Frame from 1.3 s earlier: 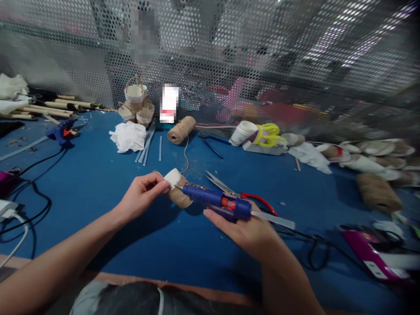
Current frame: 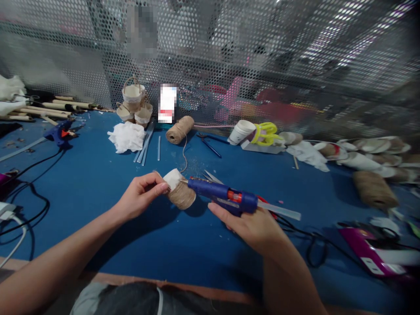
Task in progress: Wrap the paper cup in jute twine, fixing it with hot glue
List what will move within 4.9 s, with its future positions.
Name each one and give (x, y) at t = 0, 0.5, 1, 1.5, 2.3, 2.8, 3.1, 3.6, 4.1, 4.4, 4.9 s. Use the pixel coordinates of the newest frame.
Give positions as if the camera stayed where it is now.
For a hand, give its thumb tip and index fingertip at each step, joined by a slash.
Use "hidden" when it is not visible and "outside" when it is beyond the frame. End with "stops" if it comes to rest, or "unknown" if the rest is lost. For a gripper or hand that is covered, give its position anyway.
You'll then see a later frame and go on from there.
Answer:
paper cup wrapped in jute twine: (179, 190) (178, 190) (179, 190) (180, 190) (179, 190) (181, 197) (179, 206) (178, 207) (180, 204) stops
blue hot glue gun: (227, 197) (226, 201) (228, 197) (229, 197) (237, 160) (234, 164) (231, 169) stops
left hand: (168, 185)/(165, 194) (168, 186)/(165, 195) (169, 186)/(165, 195) (169, 186)/(165, 195) (167, 187)/(164, 194) (171, 192)/(168, 201) (173, 198)/(175, 200) (173, 197)/(168, 204) (171, 189)/(166, 199) stops
right hand: (211, 205)/(208, 199) (210, 205)/(206, 206) (210, 206)/(208, 207) (212, 205)/(210, 207) (226, 162)/(226, 164) (200, 161)/(199, 167) (159, 185)/(168, 189) (166, 180)/(171, 184) (186, 178)/(185, 180) stops

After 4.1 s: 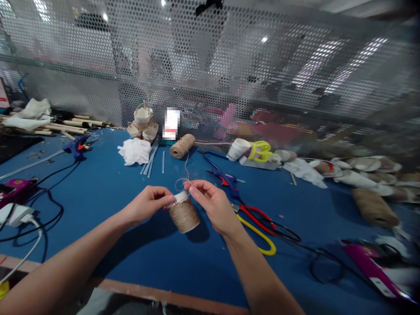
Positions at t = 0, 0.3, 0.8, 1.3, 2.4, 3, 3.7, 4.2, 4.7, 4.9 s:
left hand: (176, 198)/(171, 208) (176, 198)/(170, 207) (176, 197)/(170, 206) (177, 196)/(171, 204) (184, 216)/(176, 212) (184, 220)/(180, 205) (179, 207)/(172, 207) (180, 204)/(174, 206) (180, 205)/(172, 206) (184, 206)/(175, 205)
right hand: (190, 188)/(189, 190) (191, 188)/(190, 191) (190, 188)/(189, 190) (190, 187)/(190, 191) (187, 191)/(187, 194) (188, 186)/(190, 192) (189, 186)/(191, 193) (185, 194)/(185, 194) (186, 195)/(183, 195) (186, 195)/(176, 194)

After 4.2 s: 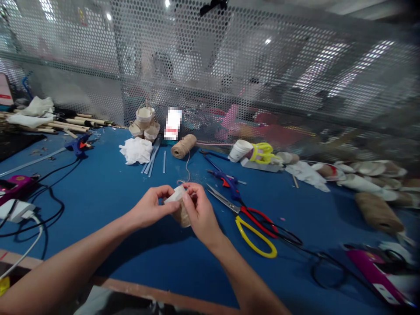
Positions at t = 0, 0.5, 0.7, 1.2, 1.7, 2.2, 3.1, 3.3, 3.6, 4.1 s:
paper cup wrapped in jute twine: (180, 206) (182, 206) (183, 208) (190, 205) (188, 201) (182, 199) (181, 198) (181, 198) (181, 198) (184, 200)
blue hot glue gun: (230, 182) (230, 182) (230, 182) (229, 182) (249, 170) (224, 205) (220, 209) (220, 209) (221, 211) (226, 210)
right hand: (186, 194)/(186, 194) (186, 194)/(183, 195) (186, 195)/(177, 193) (229, 183)/(231, 180) (235, 181)/(236, 181) (211, 211)/(211, 217) (211, 213)/(207, 218) unknown

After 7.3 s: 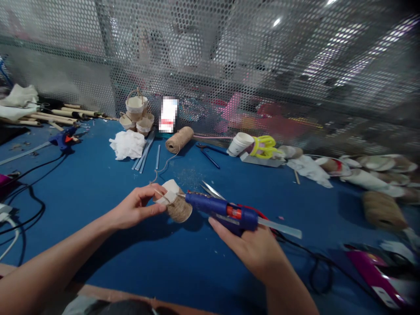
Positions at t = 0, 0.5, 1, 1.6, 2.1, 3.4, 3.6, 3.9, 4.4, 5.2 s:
paper cup wrapped in jute twine: (176, 202) (176, 203) (175, 202) (175, 202) (175, 203) (178, 219) stops
blue hot glue gun: (226, 211) (226, 209) (225, 213) (237, 174) (234, 179) (234, 183) stops
left hand: (167, 206)/(162, 210) (166, 207)/(162, 210) (166, 206)/(162, 209) (166, 204)/(160, 207) (167, 206)/(161, 208) (168, 215)/(161, 215) (168, 215)/(160, 215) (167, 218)/(161, 215) (168, 222)/(161, 215) (167, 217)/(159, 220)
right hand: (217, 224)/(205, 216) (218, 220)/(208, 215) (213, 221)/(208, 216) (232, 174)/(231, 188) (225, 172)/(228, 171) (189, 194)/(191, 199) (189, 194)/(191, 200) (188, 196)/(190, 202) stops

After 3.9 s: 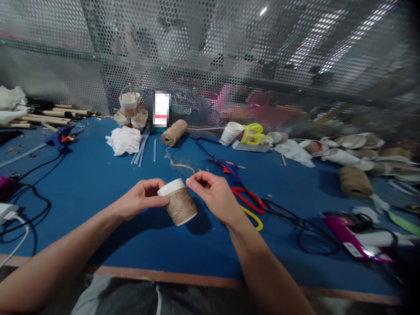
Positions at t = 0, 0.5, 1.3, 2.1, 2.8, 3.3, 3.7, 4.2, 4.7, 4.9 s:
paper cup wrapped in jute twine: (178, 202) (178, 202) (179, 203) (179, 206) (174, 210) (171, 208) (171, 207) (170, 208) (171, 207) (174, 201)
left hand: (169, 201)/(163, 199) (170, 204)/(164, 199) (169, 199)/(162, 203) (165, 202)/(160, 206) (161, 199)/(161, 200) (169, 206)/(171, 199) (168, 204)/(168, 201) (173, 201)/(170, 202) (171, 201)/(168, 201) (170, 196)/(163, 196)
right hand: (187, 180)/(189, 186) (185, 182)/(189, 186) (186, 182)/(188, 186) (186, 183)/(189, 186) (186, 188)/(191, 189) (180, 191)/(185, 191) (180, 191)/(184, 191) (176, 192)/(180, 194) (177, 192)/(180, 193) (210, 167)/(209, 167)

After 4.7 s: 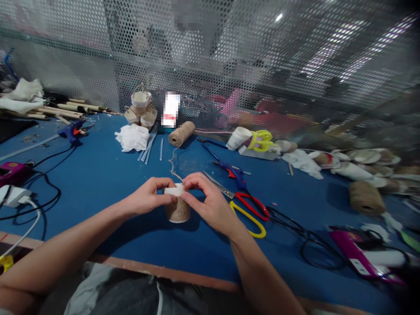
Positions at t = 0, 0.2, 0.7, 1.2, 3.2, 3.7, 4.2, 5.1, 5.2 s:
paper cup wrapped in jute twine: (177, 205) (181, 200) (183, 204) (182, 195) (178, 183) (180, 184) stops
blue hot glue gun: (234, 173) (234, 173) (234, 172) (248, 168) (217, 203) (222, 199) (224, 199) (228, 198) (228, 198)
left hand: (178, 199)/(174, 199) (177, 194)/(170, 193) (176, 196)/(168, 195) (176, 191)/(169, 192) (174, 185)/(168, 189) (174, 186)/(168, 191) (175, 186)/(170, 191) stops
right hand: (184, 191)/(187, 192) (218, 169)/(217, 169) (234, 174)/(236, 171) (232, 174)/(229, 180) (207, 203)/(200, 203) (219, 204)/(203, 203) unknown

